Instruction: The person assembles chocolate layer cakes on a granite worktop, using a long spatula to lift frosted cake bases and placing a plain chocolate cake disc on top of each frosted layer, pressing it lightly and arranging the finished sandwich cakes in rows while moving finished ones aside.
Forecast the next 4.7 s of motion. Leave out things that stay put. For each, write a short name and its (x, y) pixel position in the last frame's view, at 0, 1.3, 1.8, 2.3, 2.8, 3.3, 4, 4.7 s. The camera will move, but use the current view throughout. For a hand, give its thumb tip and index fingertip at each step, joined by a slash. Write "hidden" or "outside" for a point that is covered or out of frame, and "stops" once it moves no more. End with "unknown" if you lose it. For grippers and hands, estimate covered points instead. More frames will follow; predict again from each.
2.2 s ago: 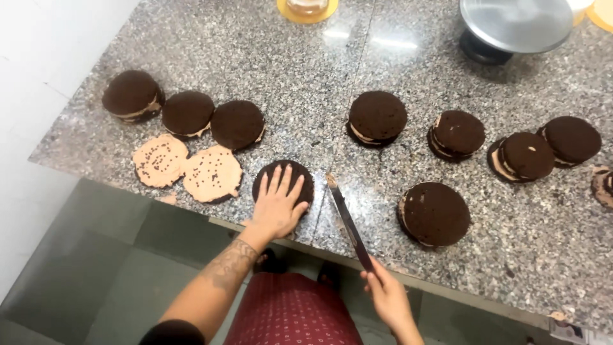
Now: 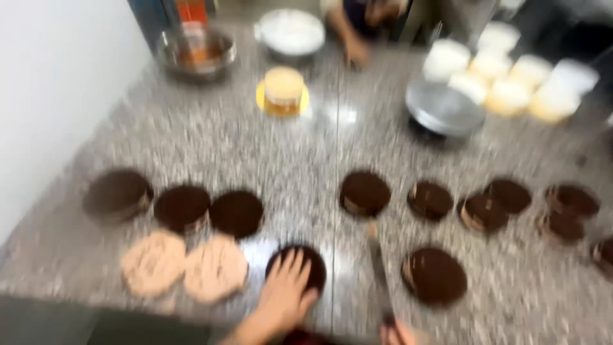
long metal spatula: (381, 278) outside (310, 243) (292, 260) (287, 247) (274, 290) (274, 301) (282, 307)
chocolate sandwich cake: (296, 272) (303, 276) (322, 171) stops
plain chocolate cake disc: (237, 213) (237, 213) (237, 213) (237, 213) (249, 202) (234, 251) (234, 259) (232, 258)
left hand: (314, 292)/(306, 262) (220, 257)/(217, 234) (147, 290)/(136, 269) (155, 332)/(137, 318) (176, 331)/(156, 317) (197, 311)/(204, 303) (215, 297)/(227, 292) (200, 296)/(211, 290)
right hand: (388, 340)/(388, 325) outside (316, 257)/(314, 261) (308, 275)/(305, 278) (297, 262)/(292, 261) (291, 307)/(287, 305) (291, 318)/(286, 318) (305, 331)/(301, 331)

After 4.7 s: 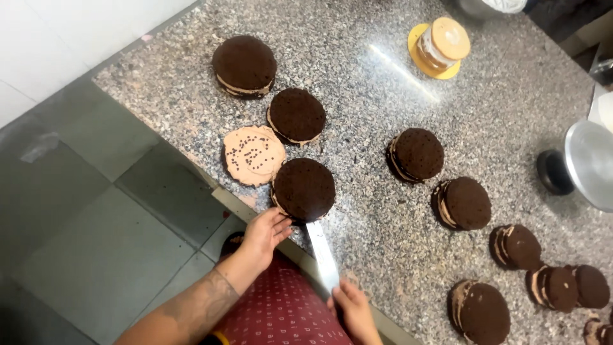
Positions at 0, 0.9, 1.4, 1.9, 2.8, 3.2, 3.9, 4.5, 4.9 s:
long metal spatula: (324, 257) (365, 280) (366, 257) (366, 231) (256, 151) (212, 186) (341, 238) (305, 259) (304, 242)
left hand: (275, 209)/(283, 208) (341, 215)/(343, 188) (335, 214)/(337, 186) (164, 181)/(154, 160) (80, 202)/(64, 186) (76, 207)/(61, 190) (274, 182)/(283, 164) (277, 199)/(287, 172) (298, 193)/(308, 170)
right hand: (336, 290)/(329, 286) (371, 331)/(371, 315) unknown

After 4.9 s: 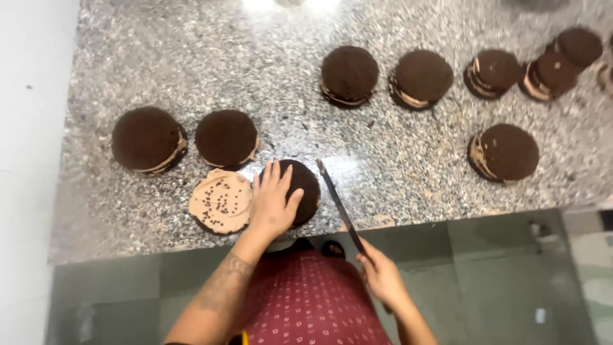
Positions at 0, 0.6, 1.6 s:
long metal spatula: (342, 213) (333, 270) (337, 158)
plain chocolate cake disc: (289, 192) (302, 197) (273, 63)
frosted cake base with chocolate chips: (289, 196) (301, 203) (276, 74)
left hand: (300, 192)/(288, 167) (197, 191)/(190, 172) (171, 304)/(150, 295)
right hand: (362, 258)/(358, 237) (351, 308)/(348, 310) (358, 180)/(356, 184)

